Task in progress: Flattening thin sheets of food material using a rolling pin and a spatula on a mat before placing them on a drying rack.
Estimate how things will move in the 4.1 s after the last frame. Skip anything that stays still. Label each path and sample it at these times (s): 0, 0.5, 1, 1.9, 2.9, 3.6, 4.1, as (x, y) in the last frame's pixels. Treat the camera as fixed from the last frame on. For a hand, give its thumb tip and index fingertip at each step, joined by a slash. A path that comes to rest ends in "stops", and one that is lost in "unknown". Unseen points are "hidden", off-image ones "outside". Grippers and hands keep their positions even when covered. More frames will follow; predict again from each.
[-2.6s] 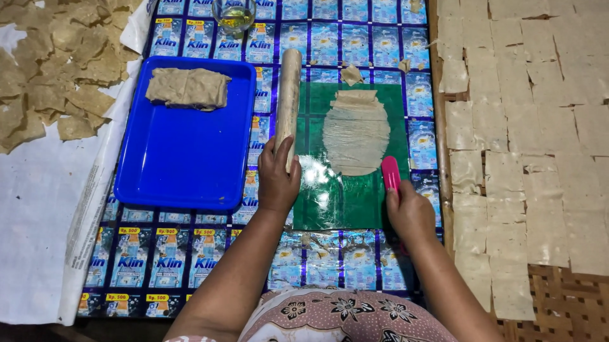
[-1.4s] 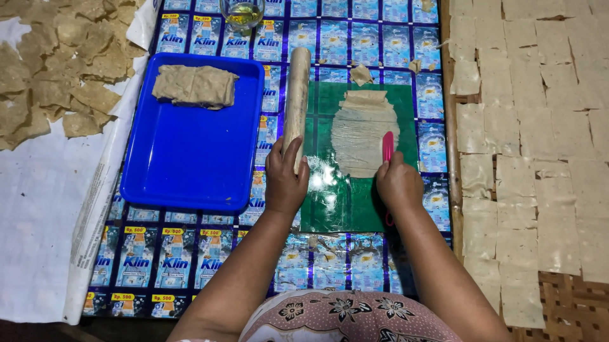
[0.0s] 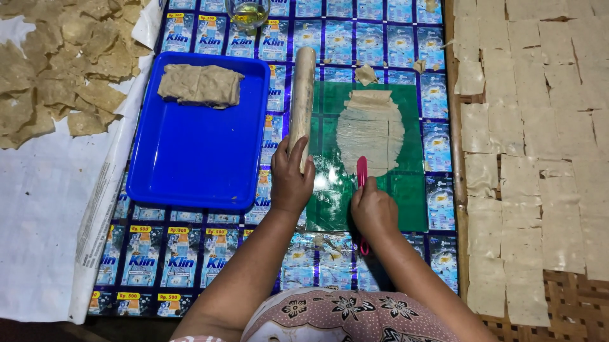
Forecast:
pink plastic spatula: (363, 184) (362, 156) (386, 137) (414, 125) (407, 169) (367, 206) (349, 214)
right hand: (359, 188)/(367, 188) (360, 161)/(368, 161) (385, 143)/(393, 141) (427, 126)/(415, 120) (405, 174)/(401, 173) (365, 221)/(367, 214) (355, 229)/(357, 224)

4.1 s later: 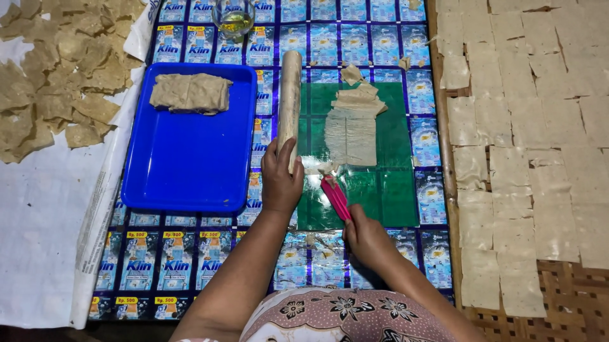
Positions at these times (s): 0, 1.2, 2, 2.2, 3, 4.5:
pink plastic spatula: (341, 205) (418, 135) (395, 108) (399, 119) (380, 126) (400, 161)
rectangular dough slice: (361, 143) (361, 143) (361, 143) (361, 143) (364, 136) (394, 206)
left hand: (300, 160)/(293, 139) (324, 163)/(327, 151) (327, 177)/(336, 166) (312, 159)/(318, 146) (334, 120)/(351, 128) (370, 167)/(380, 179)
right hand: (347, 220)/(350, 216) (427, 142)/(426, 135) (399, 112)/(405, 111) (400, 122)/(407, 125) (385, 134)/(390, 134) (447, 209)/(422, 206)

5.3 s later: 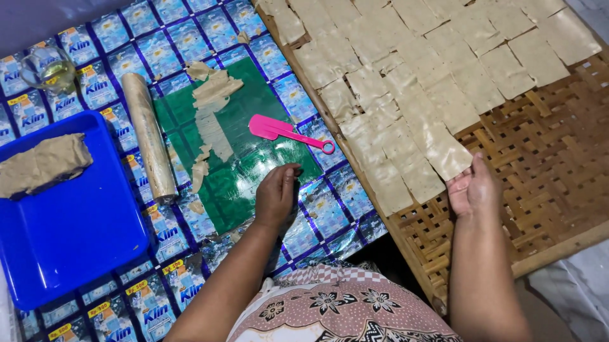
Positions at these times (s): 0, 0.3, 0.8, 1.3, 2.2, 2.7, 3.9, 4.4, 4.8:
pink plastic spatula: (286, 133) (286, 133) (286, 133) (286, 133) (286, 133) (286, 133) (227, 123) (268, 94) (253, 82)
rectangular dough slice: (445, 154) (447, 159) (446, 159) (445, 160) (442, 169) (442, 169) (442, 169) (442, 169) hidden
left hand: (291, 170)/(297, 166) (291, 170)/(298, 167) (293, 171)/(299, 168) (293, 171)/(299, 168) (295, 172)/(301, 170) (286, 176)/(294, 170) (215, 201)/(188, 186) (201, 190)/(191, 170) (204, 148)/(207, 134)
right hand: (481, 155)/(464, 152) (484, 161)/(466, 158) (478, 161)/(464, 157) (472, 166)/(467, 160) (478, 174)/(483, 164) (345, 161)/(340, 149) (238, 125)/(236, 121) (280, 96)/(284, 95) (263, 80)/(264, 78)

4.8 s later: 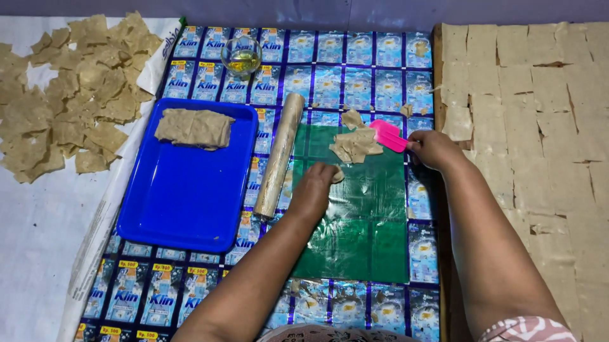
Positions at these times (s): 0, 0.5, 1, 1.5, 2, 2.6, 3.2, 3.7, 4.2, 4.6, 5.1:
wooden rolling pin: (280, 156) (280, 156) (280, 156) (280, 156) (305, 159) (353, 152) (353, 155) (350, 173) (350, 164) (344, 186) (349, 162)
pink plastic spatula: (397, 141) (362, 147) (368, 157) (361, 184) (323, 257) stops
large thin dough sheet: (356, 145) (355, 155) (364, 159) (350, 169) stops
left hand: (326, 182)/(336, 172) (329, 172)/(338, 163) (354, 163)/(348, 141) (319, 168)/(310, 136) (286, 187)/(274, 156) (344, 130)/(332, 105) (335, 135)/(324, 112) (327, 162)/(319, 141) (326, 147)/(320, 124) (319, 193)/(316, 167) (324, 142)/(317, 123)
right hand: (408, 144)/(409, 141) (383, 157)/(370, 147) (382, 193)/(375, 164) (377, 217)/(366, 188) (360, 211)/(354, 196) (380, 130)/(383, 120) (375, 137)/(387, 113) (375, 168)/(394, 143) (372, 151)/(392, 125) (370, 207)/(391, 175) (374, 144)/(388, 125)

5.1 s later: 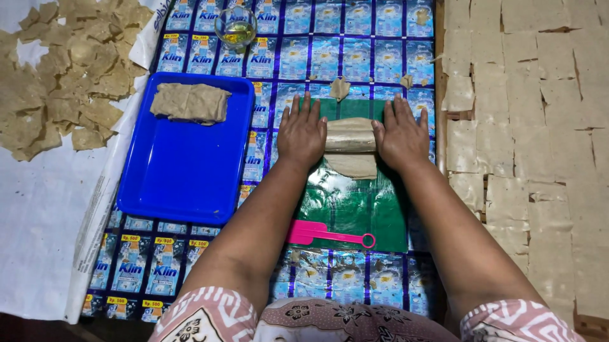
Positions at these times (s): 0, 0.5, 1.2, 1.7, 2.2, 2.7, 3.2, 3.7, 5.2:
wooden rolling pin: (350, 142) (355, 146) (351, 177) (351, 176) (347, 176) (350, 166) (342, 194) (348, 138) (349, 165)
left hand: (323, 121)/(316, 102) (323, 120)/(313, 97) (323, 169)/(319, 144) (324, 164)/(318, 141) (323, 168)/(313, 141) (322, 141)/(314, 118) (311, 209)/(305, 179) (319, 108)/(308, 80) (320, 177)/(315, 147)
right hand: (375, 122)/(390, 101) (384, 113)/(397, 106) (380, 168)/(404, 143) (380, 167)/(405, 141) (377, 170)/(401, 142) (376, 144)/(391, 117) (376, 213)/(389, 183) (380, 108)/(391, 83) (376, 180)/(398, 149)

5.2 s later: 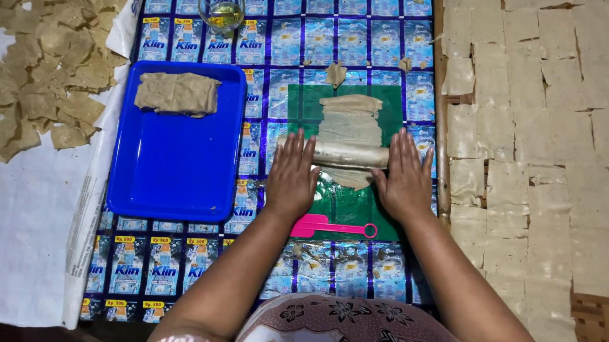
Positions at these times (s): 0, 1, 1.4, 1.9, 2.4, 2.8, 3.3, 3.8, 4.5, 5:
wooden rolling pin: (346, 155) (347, 146) (347, 177) (351, 178) (271, 136) (271, 137) (274, 135) stops
pink plastic spatula: (327, 227) (327, 227) (327, 227) (327, 227) (336, 239) (424, 145) (408, 127) (393, 126) (358, 127) (400, 149)
left hand: (317, 168)/(311, 137) (319, 114)/(312, 93) (323, 182)/(318, 152) (322, 192)/(318, 166) (279, 178)/(254, 160) (275, 184)/(258, 162) stops
right hand: (374, 169)/(397, 136) (376, 113)/(387, 93) (370, 182)/(391, 149) (361, 205)/(372, 181) (351, 240)/(345, 226) (434, 146)/(434, 142) (418, 124)/(418, 126) (401, 125)/(403, 125) (364, 129)/(367, 126) (407, 150)/(411, 147)

